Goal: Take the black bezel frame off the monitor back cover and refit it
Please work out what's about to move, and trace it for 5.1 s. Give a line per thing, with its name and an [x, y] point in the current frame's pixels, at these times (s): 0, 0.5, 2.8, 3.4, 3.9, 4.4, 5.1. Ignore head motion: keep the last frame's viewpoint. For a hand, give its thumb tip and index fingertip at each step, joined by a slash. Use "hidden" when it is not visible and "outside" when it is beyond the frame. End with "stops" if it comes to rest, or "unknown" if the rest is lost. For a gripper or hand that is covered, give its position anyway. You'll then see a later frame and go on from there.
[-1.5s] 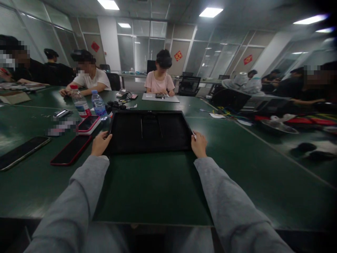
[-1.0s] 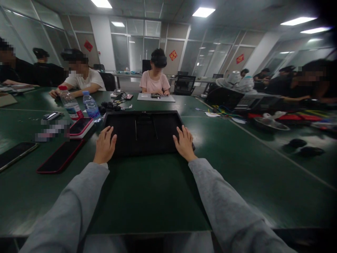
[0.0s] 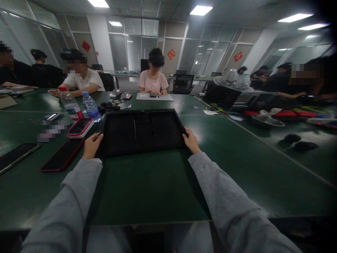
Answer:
black monitor bezel frame: [143, 131] [141, 133] hidden [155, 121] [144, 126] [146, 133] [146, 136]
black monitor back cover: [143, 131] [141, 134] [248, 135] stops
left hand: [103, 135]/[101, 134] [98, 137]/[95, 135] [99, 138]/[100, 136] [107, 134]/[103, 130] [105, 136]/[103, 136] [107, 140]/[106, 140] [109, 142]/[106, 141]
right hand: [183, 133]/[183, 127] [180, 140]/[179, 132] unknown

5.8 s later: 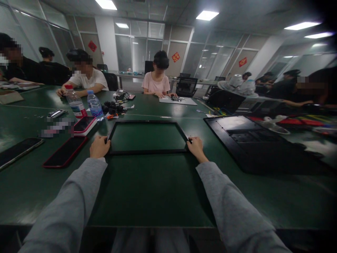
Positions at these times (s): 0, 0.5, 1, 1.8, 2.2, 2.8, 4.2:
black monitor bezel frame: [147, 137] [151, 117] [153, 123] [153, 116] [149, 132] [147, 134] [148, 135]
left hand: [110, 140]/[108, 138] [104, 131]/[97, 124] [107, 133]/[101, 125] [106, 132]/[101, 127] [109, 138]/[106, 135] [109, 140]/[107, 139] [110, 139]/[109, 137]
right hand: [188, 141]/[187, 139] [195, 132]/[198, 128] [194, 134]/[195, 130] [195, 133]/[195, 130] [189, 136]/[192, 134] [186, 139]/[186, 134] [188, 141]/[186, 136]

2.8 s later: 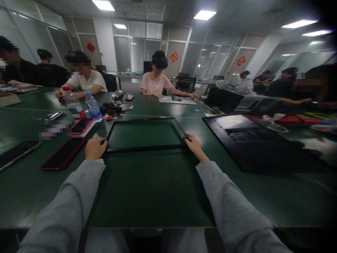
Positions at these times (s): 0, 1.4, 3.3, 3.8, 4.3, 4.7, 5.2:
black monitor bezel frame: [145, 134] [146, 136] [152, 119] [153, 115] [148, 127] stops
black monitor back cover: [250, 140] [250, 140] hidden [146, 131] stops
left hand: [107, 141]/[105, 140] [109, 140]/[107, 138] [121, 145]/[119, 143] [119, 143]/[116, 140] [123, 145]/[121, 142] [120, 144]/[118, 141] [111, 136]/[106, 131]

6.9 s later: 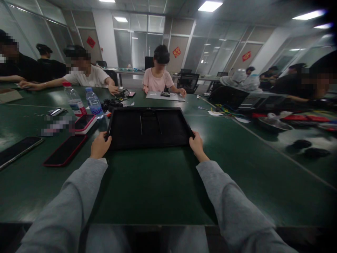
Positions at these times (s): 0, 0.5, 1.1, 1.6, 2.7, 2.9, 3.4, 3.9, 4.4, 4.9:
left hand: [110, 136]/[107, 133] [110, 136]/[107, 133] [115, 134]/[108, 124] [127, 142]/[122, 130] [113, 136]/[107, 130] [113, 136]/[107, 131] [113, 136]/[107, 131] [121, 138]/[121, 132] [121, 139]/[123, 135] [121, 139]/[123, 136]
right hand: [191, 137]/[191, 131] [191, 138]/[191, 130] [188, 135]/[195, 127] [177, 137]/[178, 129] [177, 137]/[178, 132] [177, 137]/[178, 132] [177, 137]/[176, 132] stops

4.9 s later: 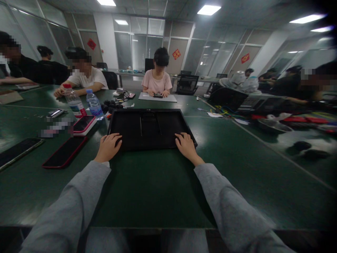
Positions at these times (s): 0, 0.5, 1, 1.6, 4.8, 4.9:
black monitor bezel frame: [150, 130] [149, 130] [149, 130] [149, 130] [251, 111] [233, 111]
left hand: [120, 141]/[122, 137] [120, 141]/[122, 137] [120, 140]/[122, 137] [110, 136]/[109, 132] [104, 138]/[104, 135] [105, 138]/[104, 135]
right hand: [177, 139]/[176, 135] [177, 139]/[176, 135] [176, 140]/[176, 135] [183, 138]/[182, 133] [250, 143]/[281, 137] [229, 137]/[248, 126]

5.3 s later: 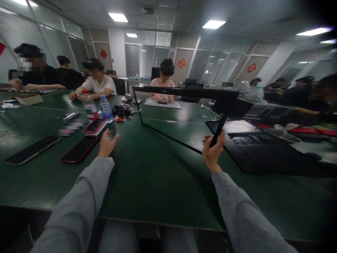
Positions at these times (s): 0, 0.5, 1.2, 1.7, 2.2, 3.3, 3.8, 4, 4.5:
black monitor bezel frame: [176, 118] [153, 126] [155, 123] [157, 124] [153, 130] [153, 138] stops
left hand: [118, 135]/[109, 129] [115, 131]/[115, 138] [112, 130]/[112, 140] [115, 132]/[115, 139] [118, 136]/[117, 137] [117, 142]/[115, 140] stops
right hand: [209, 139]/[221, 129] [192, 136]/[192, 136] [196, 135]/[194, 142] [196, 136]/[192, 141] [190, 140]/[192, 139] [191, 144]/[189, 140] [191, 145]/[188, 139] stops

